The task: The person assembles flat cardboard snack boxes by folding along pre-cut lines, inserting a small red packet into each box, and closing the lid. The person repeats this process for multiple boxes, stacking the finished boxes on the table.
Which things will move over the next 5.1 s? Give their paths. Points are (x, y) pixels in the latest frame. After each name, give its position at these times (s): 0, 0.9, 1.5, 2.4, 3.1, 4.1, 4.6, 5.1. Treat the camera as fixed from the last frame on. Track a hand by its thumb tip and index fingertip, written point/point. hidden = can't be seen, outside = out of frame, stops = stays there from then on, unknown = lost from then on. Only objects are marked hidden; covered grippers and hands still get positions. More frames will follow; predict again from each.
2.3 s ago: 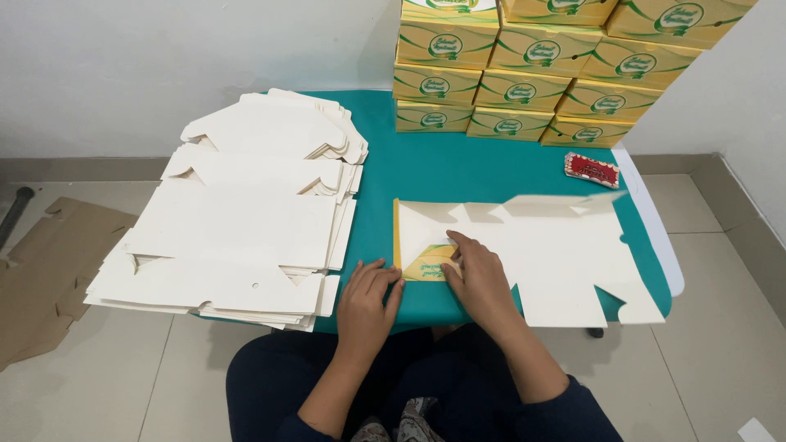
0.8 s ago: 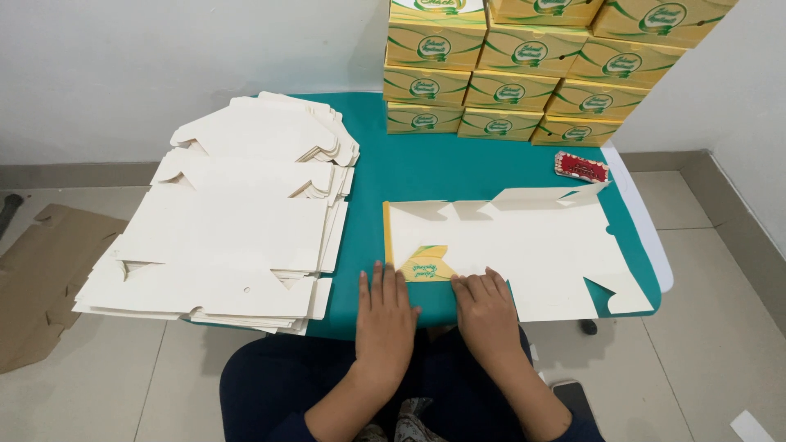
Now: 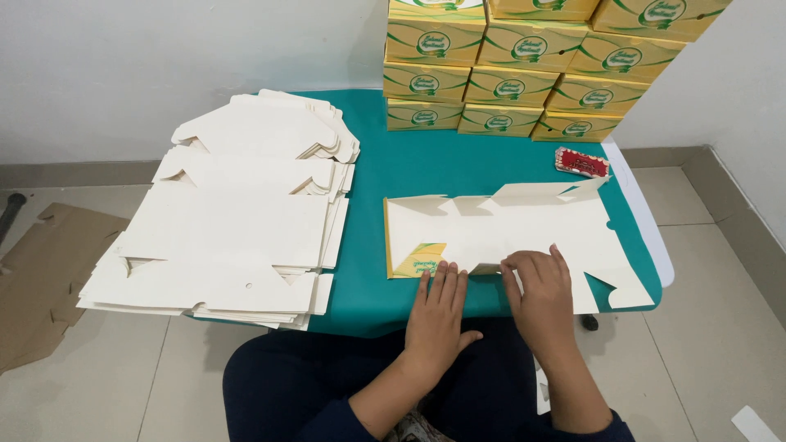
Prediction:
yellow cardboard snack box: (510, 239) (513, 241) (516, 239) (495, 237) (496, 236) (489, 235) (493, 233) (521, 236)
left hand: (483, 337)/(465, 270) (483, 326)/(466, 269) (512, 331)/(521, 273) (503, 327)/(493, 272) (499, 331)/(493, 274) (499, 333)/(495, 276) (503, 336)/(506, 278) (559, 220)/(526, 182)
right hand: (505, 268)/(505, 265) (472, 277)/(472, 279) (502, 308)/(500, 273) (528, 267)/(527, 260) (552, 286)/(548, 270) (593, 262)/(595, 256) (607, 264)/(621, 250) (616, 274)/(624, 263)

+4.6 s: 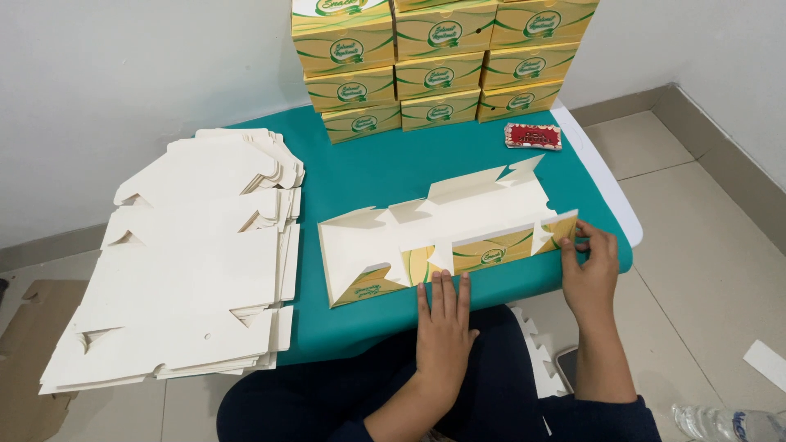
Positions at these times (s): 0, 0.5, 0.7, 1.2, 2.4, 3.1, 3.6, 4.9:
yellow cardboard snack box: (448, 230) (472, 229) (483, 214) (473, 225) (437, 230) (433, 231) (427, 233) (441, 224)
left hand: (478, 331)/(466, 274) (498, 208)/(463, 174) (499, 218)/(469, 189) (495, 226)/(458, 229) (494, 249)/(492, 250) (502, 254)/(493, 245) (494, 247)/(492, 240) (461, 254)/(460, 261)
right hand: (566, 238)/(579, 221) (576, 247)/(582, 235) (572, 249)/(579, 239) (564, 246)/(577, 233) (534, 247)/(533, 234) (530, 246)/(512, 241) (519, 247)/(506, 240) (516, 249)/(505, 243)

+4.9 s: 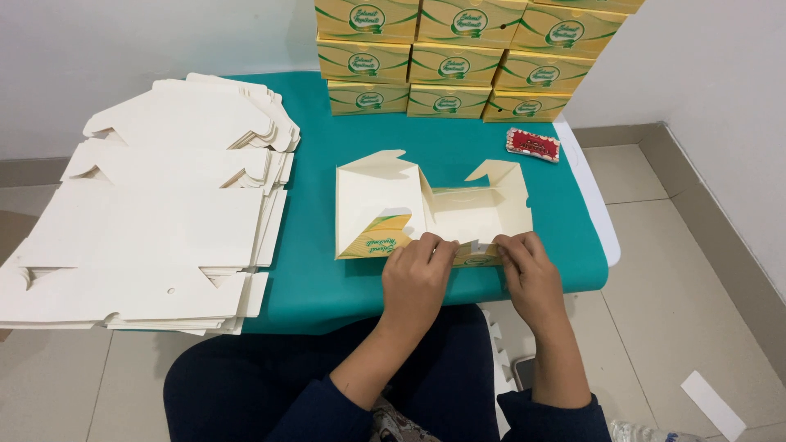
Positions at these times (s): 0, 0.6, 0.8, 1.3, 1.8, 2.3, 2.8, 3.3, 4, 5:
yellow cardboard snack box: (436, 212) (440, 208) (441, 211) (432, 205) (420, 189) (418, 161) (431, 147) (433, 139) (434, 137) (424, 140)
left hand: (453, 245)/(451, 251) (469, 247)/(465, 249) (465, 252)/(466, 253) (410, 238)/(413, 234) (438, 289)/(397, 215) (362, 207)/(362, 192) (390, 187)/(386, 187) (381, 176)/(376, 176) (396, 193)/(392, 191) (385, 186)/(387, 176)
right hand: (505, 250)/(495, 242) (505, 253)/(491, 248) (504, 249)/(494, 245) (509, 238)/(516, 214) (442, 270)/(445, 239) (442, 195)/(439, 178) (452, 182)/(454, 174) (469, 175)/(466, 167) (451, 177)/(445, 172) (421, 186)/(419, 183)

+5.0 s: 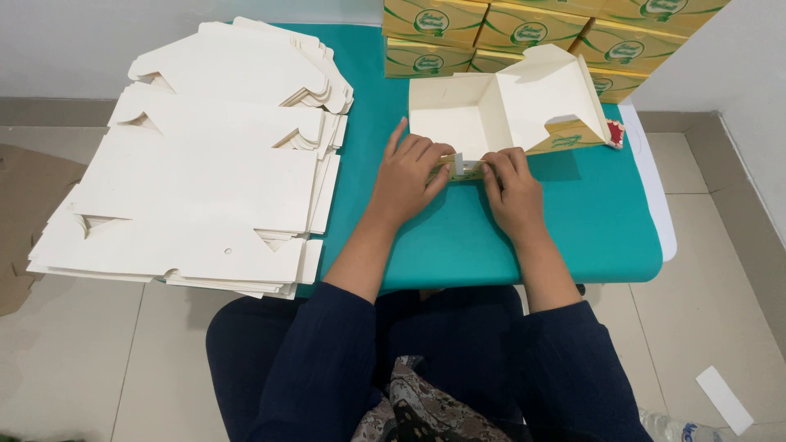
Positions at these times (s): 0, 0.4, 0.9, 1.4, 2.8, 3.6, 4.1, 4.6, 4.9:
yellow cardboard snack box: (497, 117) (498, 118) (499, 115) (500, 114) (469, 154) (468, 152) (468, 149) (471, 142) (472, 153)
red thank-you packet: (614, 133) (614, 133) (614, 133) (614, 133) (589, 121) (596, 124) (508, 155) (457, 193) (464, 194)
left hand: (449, 162)/(452, 152) (443, 165)/(439, 159) (454, 164)/(459, 153) (461, 172)/(463, 168) (429, 151)/(421, 123) (427, 149)/(420, 123) (428, 153)/(427, 124) stops
right hand: (486, 165)/(483, 162) (486, 167)/(485, 166) (486, 168)/(485, 164) (488, 167)/(483, 166) (595, 134)/(597, 118) (603, 141)/(604, 136) (523, 158)/(506, 142) (469, 186)/(463, 175) (528, 125)/(520, 117)

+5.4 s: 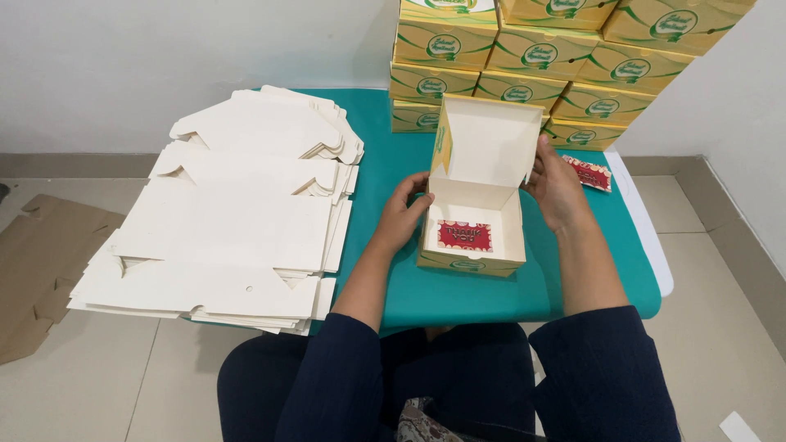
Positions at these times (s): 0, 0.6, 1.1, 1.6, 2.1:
yellow cardboard snack box: (479, 196) (485, 209) stops
left hand: (433, 195)/(432, 173) (451, 202)/(433, 164) (452, 207)/(435, 169) (441, 200)/(433, 164) (440, 196)/(433, 164)
right hand: (543, 135)/(516, 141) (533, 201)/(534, 166) (531, 211)/(530, 180) stops

